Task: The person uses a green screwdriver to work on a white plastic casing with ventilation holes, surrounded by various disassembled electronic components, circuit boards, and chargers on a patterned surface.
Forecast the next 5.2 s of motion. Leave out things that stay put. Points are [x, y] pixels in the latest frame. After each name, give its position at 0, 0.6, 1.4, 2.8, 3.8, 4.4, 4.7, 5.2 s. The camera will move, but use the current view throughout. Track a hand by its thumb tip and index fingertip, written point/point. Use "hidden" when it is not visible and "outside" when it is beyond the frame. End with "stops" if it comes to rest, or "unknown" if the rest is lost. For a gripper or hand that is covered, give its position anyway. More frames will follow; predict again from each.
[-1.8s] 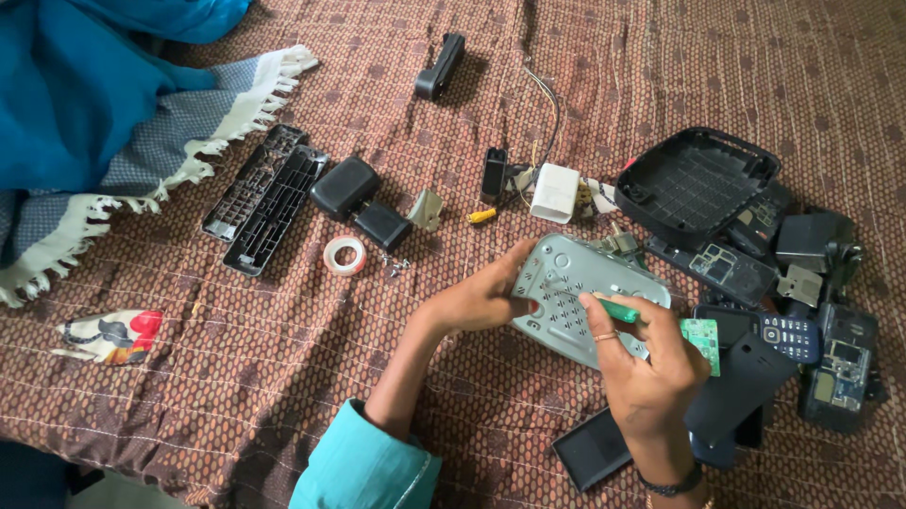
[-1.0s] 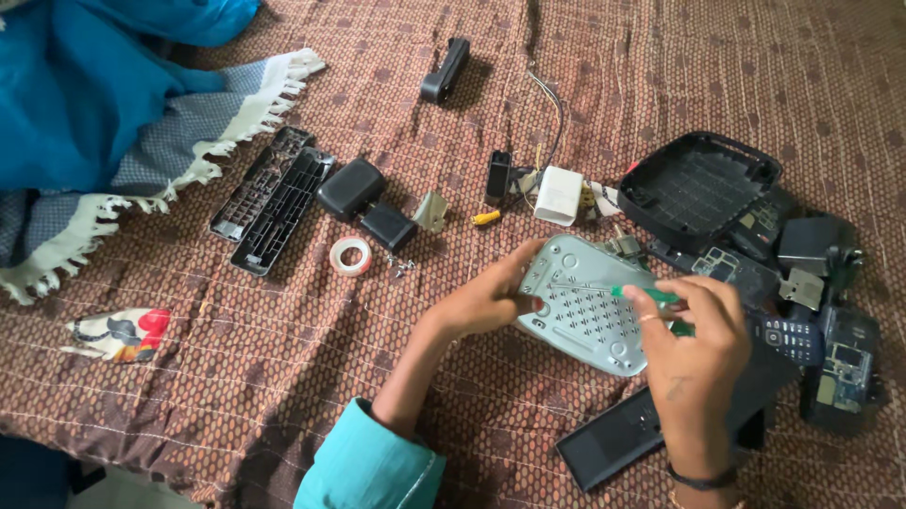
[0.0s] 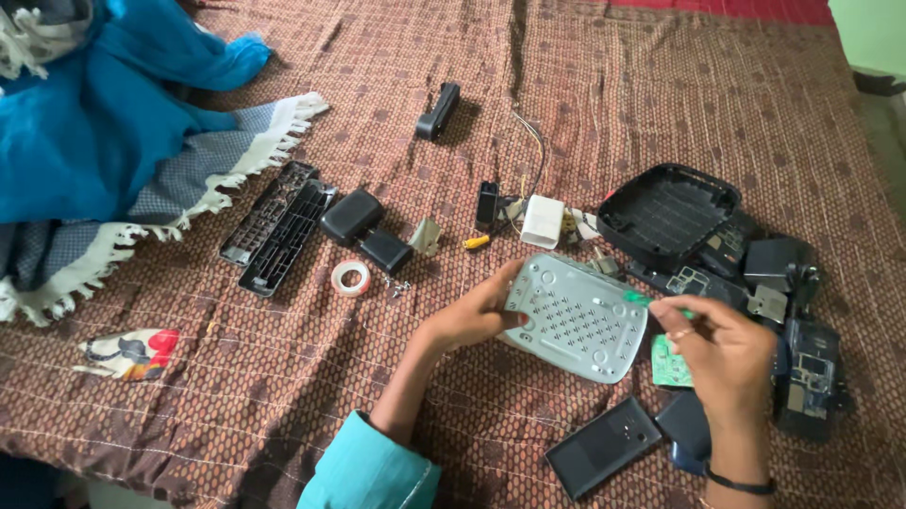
green-handled screwdriver: [631, 297] [582, 298] [561, 301] [522, 289] [541, 269] [534, 255] [530, 297] [525, 301]
left hand: [525, 321]/[531, 256] [530, 323]/[547, 261] [528, 325]/[544, 260] [527, 318]/[543, 260] [527, 319]/[550, 269] stops
right hand: [658, 310]/[662, 299] [600, 319]/[614, 301] [581, 325]/[588, 308] [529, 291]/[529, 274] [536, 269]/[534, 248] [549, 241]/[544, 217] [541, 291]/[549, 274] [532, 299]/[541, 285]

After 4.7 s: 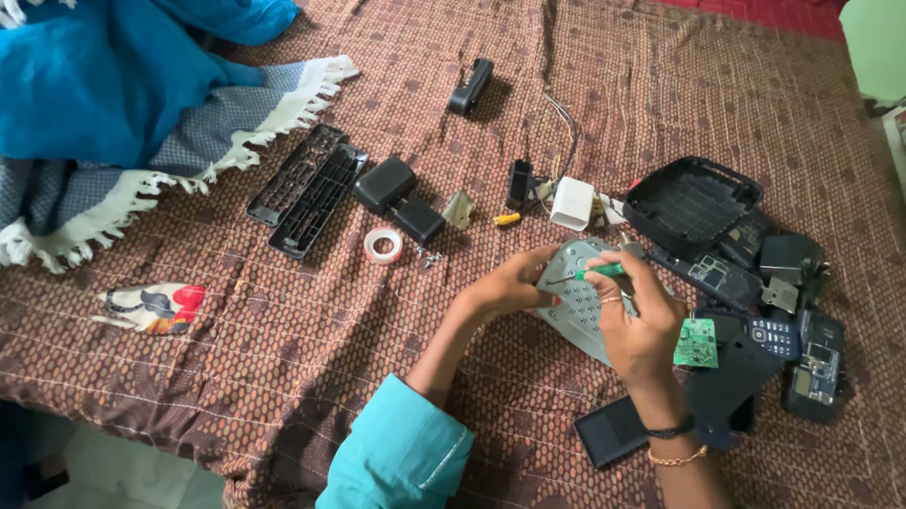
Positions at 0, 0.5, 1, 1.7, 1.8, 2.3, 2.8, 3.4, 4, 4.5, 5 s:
green-handled screwdriver: [582, 274] [577, 277] [563, 234] [634, 277] [632, 278] [620, 284] [617, 283] [628, 285] [636, 296] [631, 292] [635, 300]
left hand: [558, 304]/[573, 252] [557, 313]/[573, 255] [559, 308]/[570, 255] [552, 294]/[557, 256] [550, 295]/[556, 257] [551, 296]/[558, 259] [551, 297]/[557, 259] [549, 297]/[566, 264] [550, 292]/[557, 265] [552, 294]/[562, 264] [547, 295]/[565, 264]
right hand: [594, 268]/[604, 252] [584, 276]/[595, 263] [566, 216]/[568, 179] [649, 274]/[671, 262] [644, 277]/[666, 265] [632, 285]/[653, 269] [619, 284]/[645, 270] [644, 284]/[668, 275] [660, 294]/[662, 292] [644, 297]/[659, 291] [659, 298]/[667, 296]

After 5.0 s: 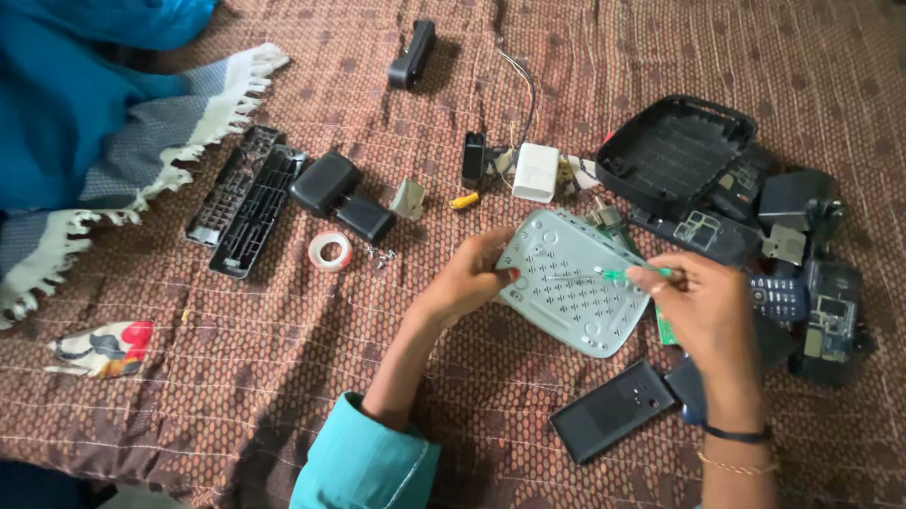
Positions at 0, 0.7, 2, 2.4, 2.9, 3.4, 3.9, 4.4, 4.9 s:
green-handled screwdriver: [612, 274] [611, 275] [632, 275] [621, 273] [619, 277] [613, 277] [599, 269] [591, 273] [622, 262]
right hand: [637, 270]/[647, 267] [643, 278]/[644, 266] [670, 272]/[678, 266] [654, 276]/[666, 267] [649, 281]/[662, 269] [644, 281]/[657, 266] [613, 269]/[636, 252] [601, 269]/[614, 253] [648, 255]/[680, 238]

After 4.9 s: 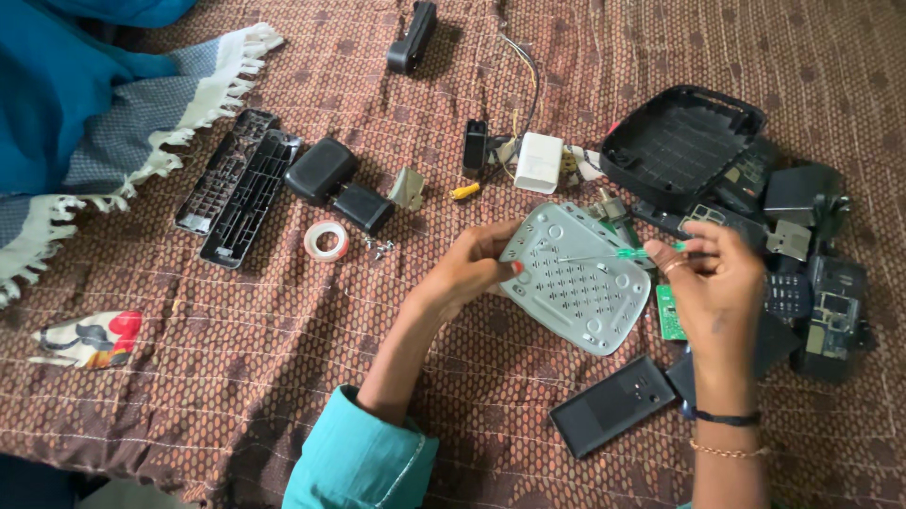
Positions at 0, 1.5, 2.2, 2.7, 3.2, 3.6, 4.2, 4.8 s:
green-handled screwdriver: [623, 253] [618, 270] [609, 267] [656, 253] [627, 267] [625, 267] [626, 261] [661, 265]
right hand: [650, 245]/[683, 228] [666, 260]/[668, 250] [638, 257]/[649, 250] [708, 251]/[709, 245] [672, 259]/[676, 253] [668, 258]/[672, 253] [659, 255]/[669, 260] [721, 257]/[718, 261]

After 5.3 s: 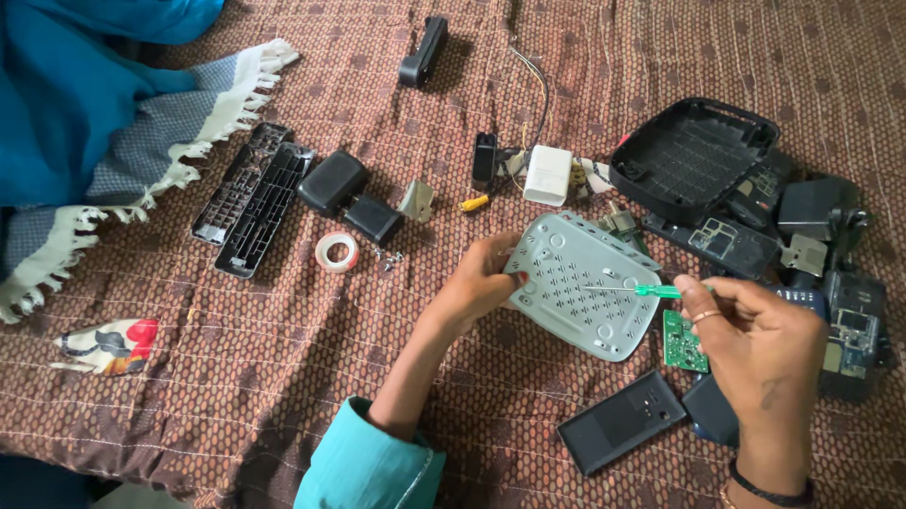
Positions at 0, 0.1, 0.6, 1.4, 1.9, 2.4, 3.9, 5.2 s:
white-grey vented plastic casing: [582, 287] [582, 286] [587, 290] [578, 286] [579, 286] [578, 285] [577, 281] [571, 270]
right hand: [686, 284]/[694, 284] [684, 282]/[695, 280] [684, 288]/[688, 284] [704, 282]/[705, 280] [695, 285]/[701, 280] [692, 283]/[697, 297] [692, 265]/[699, 265] [677, 281]/[690, 276]

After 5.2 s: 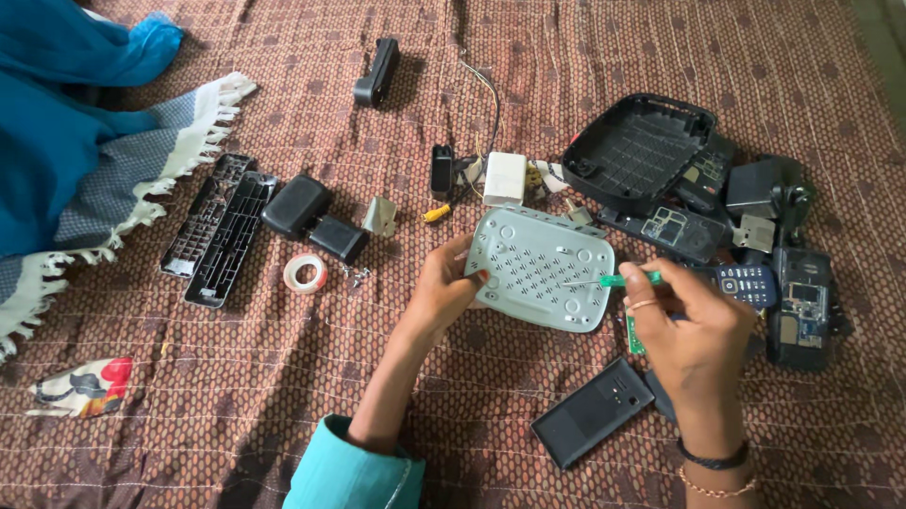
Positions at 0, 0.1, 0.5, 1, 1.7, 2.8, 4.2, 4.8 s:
green-handled screwdriver: [607, 280] [603, 282] [625, 269] [635, 267] [617, 264] [632, 270] [620, 273] [616, 271]
right hand: [628, 270]/[642, 264] [621, 274]/[635, 266] [652, 255]/[658, 266] [679, 253]/[676, 248] [650, 259]/[656, 247] [668, 247]/[679, 248] [649, 265]/[660, 257] [645, 263]/[656, 254]

